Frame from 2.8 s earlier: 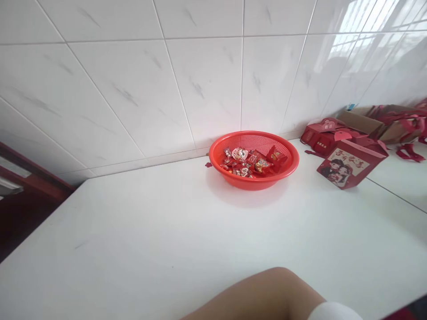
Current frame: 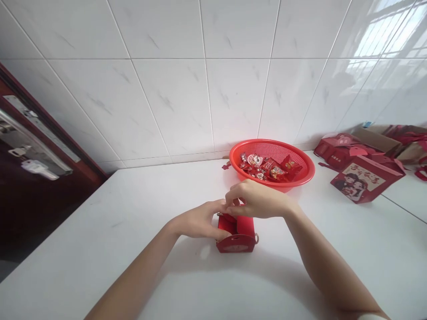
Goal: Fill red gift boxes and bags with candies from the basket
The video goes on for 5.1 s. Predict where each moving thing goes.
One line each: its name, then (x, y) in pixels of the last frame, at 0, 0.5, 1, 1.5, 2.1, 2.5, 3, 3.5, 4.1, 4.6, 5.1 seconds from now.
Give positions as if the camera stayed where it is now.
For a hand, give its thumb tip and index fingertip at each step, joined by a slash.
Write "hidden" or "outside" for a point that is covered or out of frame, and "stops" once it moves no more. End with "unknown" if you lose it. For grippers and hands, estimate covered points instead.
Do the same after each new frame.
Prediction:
small red gift box with rope handles: (236, 232) (242, 235) (243, 230) (239, 230) (232, 235) (230, 234) (225, 240) (218, 237) (217, 233) (219, 216) (219, 218)
left hand: (233, 238)/(242, 224) (243, 235)/(243, 222) (239, 240)/(253, 223) (240, 217)/(240, 221) (224, 222)/(222, 226) (209, 261)/(229, 216) (216, 237)/(215, 227) (222, 216)/(223, 229) (201, 207)/(219, 201) (198, 213)/(218, 192) (212, 209)/(217, 206)
right hand: (230, 209)/(233, 216) (246, 220)/(254, 225) (265, 210)/(263, 213) (261, 223)/(259, 224) (250, 232)/(250, 222) (247, 231)/(246, 226) (243, 236)/(244, 227) (226, 264)/(212, 281) (233, 260)/(212, 250) (233, 229)/(242, 233) (232, 233)/(237, 245)

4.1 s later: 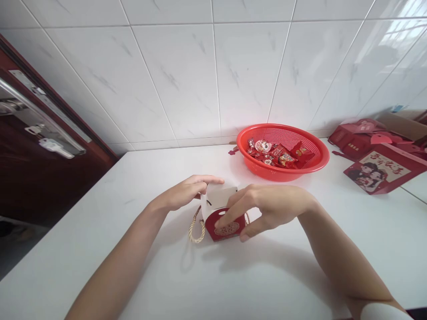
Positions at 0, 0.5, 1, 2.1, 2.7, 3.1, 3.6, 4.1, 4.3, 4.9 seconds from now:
small red gift box with rope handles: (223, 213) (225, 198) (225, 200) (229, 208) (230, 210) (234, 209) stops
red and yellow candy packet: hidden hidden hidden hidden hidden hidden hidden hidden (280, 146) (250, 154)
left hand: (207, 188)/(225, 184) (204, 194)/(224, 175) (217, 191)/(223, 189) (209, 198)/(222, 191) (218, 198)/(225, 194) (228, 193)/(230, 191) (230, 176)/(231, 176) (245, 163)/(247, 161) (249, 163)/(250, 152) (245, 155)/(246, 149)
right hand: (238, 238)/(218, 228) (238, 210)/(247, 214) (237, 214)/(241, 225) (288, 153)/(285, 149) (280, 167)/(279, 163) (282, 170)/(274, 167) (276, 157)/(272, 151) (281, 150)/(279, 142) (276, 146)/(278, 139) (252, 139)/(255, 150)

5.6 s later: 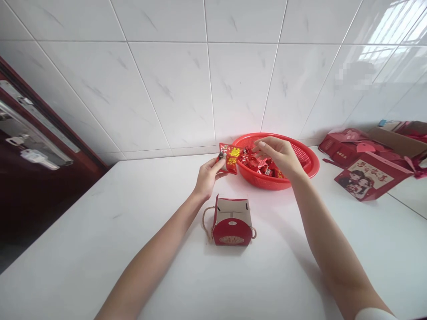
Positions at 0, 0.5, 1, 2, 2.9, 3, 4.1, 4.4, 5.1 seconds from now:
red and yellow candy packet: (230, 158) (223, 172) (225, 174) stops
small red and white patterned candy: hidden hidden hidden hidden (257, 168) (263, 161) (264, 153) (263, 154) (248, 159)
left hand: (228, 159)/(227, 164) (221, 171)/(220, 175) (223, 172)/(222, 178) (225, 172)/(224, 179) (225, 173)/(225, 179) (225, 173)/(225, 179) (225, 173)/(225, 179) (226, 174)/(225, 179) (227, 176)/(225, 175)
right hand: (257, 145)/(254, 148) (260, 163)/(264, 172) (262, 171)/(249, 161) (264, 174)/(261, 175) (258, 165)/(268, 170) (260, 158)/(269, 165) (260, 158)/(264, 152) (259, 157)/(267, 154) (249, 163)/(245, 153)

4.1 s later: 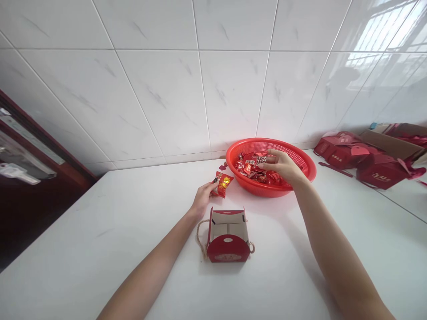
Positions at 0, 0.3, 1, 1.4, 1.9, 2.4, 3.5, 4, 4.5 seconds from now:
small red and white patterned candy: (260, 160) (259, 161) (244, 167) (232, 182) (271, 162) hidden hidden hidden hidden
right hand: (256, 166)/(261, 159) (255, 165)/(263, 161) (245, 171)/(240, 160) (238, 182)/(229, 179) (273, 164)/(271, 163) (271, 179)/(269, 178) (269, 180)/(259, 176) (264, 189)/(247, 184) (259, 190)/(241, 186)

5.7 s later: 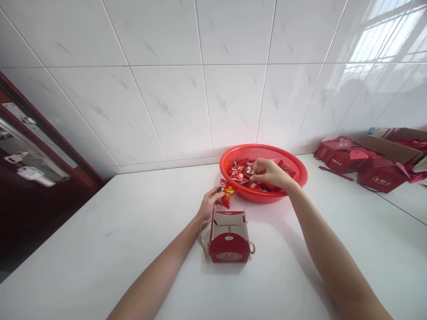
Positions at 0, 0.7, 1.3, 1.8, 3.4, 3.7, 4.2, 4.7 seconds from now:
red and yellow candy packet: (225, 193) (218, 187) (213, 181) (211, 181) (199, 175) (196, 174) (205, 181) (230, 180)
dark red candy packet with white label: (252, 172) (250, 162) (236, 168) (234, 172) (222, 164) (222, 164) (233, 173) (258, 171)
small orange-red candy packet: hidden hidden hidden hidden (240, 175) (246, 149) (225, 177) (248, 170)
left hand: (227, 192)/(227, 191) (218, 185)/(216, 178) (218, 176)/(220, 164) (225, 180)/(219, 161) (213, 174)/(203, 153) (212, 173)/(203, 152) (228, 185)/(218, 161) (225, 216)/(224, 222)
right hand: (250, 179)/(256, 172) (255, 165)/(249, 163) (250, 169)/(237, 156) (235, 176)/(231, 160) (242, 176)/(235, 176) (238, 152)/(238, 157) (224, 190)/(226, 181) (242, 183)/(247, 177)

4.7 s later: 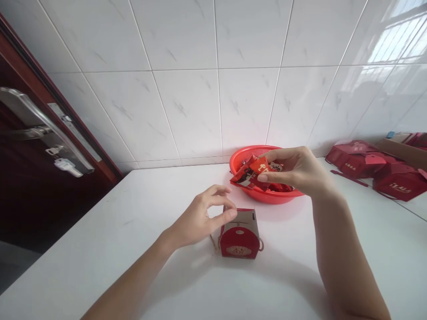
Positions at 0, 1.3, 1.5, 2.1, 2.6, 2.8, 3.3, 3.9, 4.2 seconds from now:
small red gift box with rope handles: (240, 234) (242, 236) (242, 237) (243, 241) (245, 242) (245, 242) (247, 246) stops
red and yellow candy packet: (246, 175) (241, 223) (238, 231) (242, 235) (244, 240) (240, 240) (245, 243) stops
dark red candy packet with white label: (272, 168) (254, 201) (246, 212) hidden hidden hidden hidden hidden hidden
small orange-red candy packet: (261, 167) (241, 207) (233, 219) (237, 220) (234, 227) (235, 225) (237, 226) (242, 225) (242, 232)
left hand: (236, 210)/(235, 216) (237, 251)/(237, 210) (237, 252)/(238, 212) (237, 254)/(239, 210) (238, 256)/(238, 208) (239, 256)/(239, 209) (242, 259)/(240, 206) stops
right hand: (256, 179)/(260, 174) (243, 218)/(254, 215) (238, 231)/(248, 224) (244, 222)/(242, 224) (241, 230)/(238, 234) (241, 229)/(238, 230) (243, 230)/(241, 234) (249, 229)/(239, 230) (261, 223)/(246, 233)

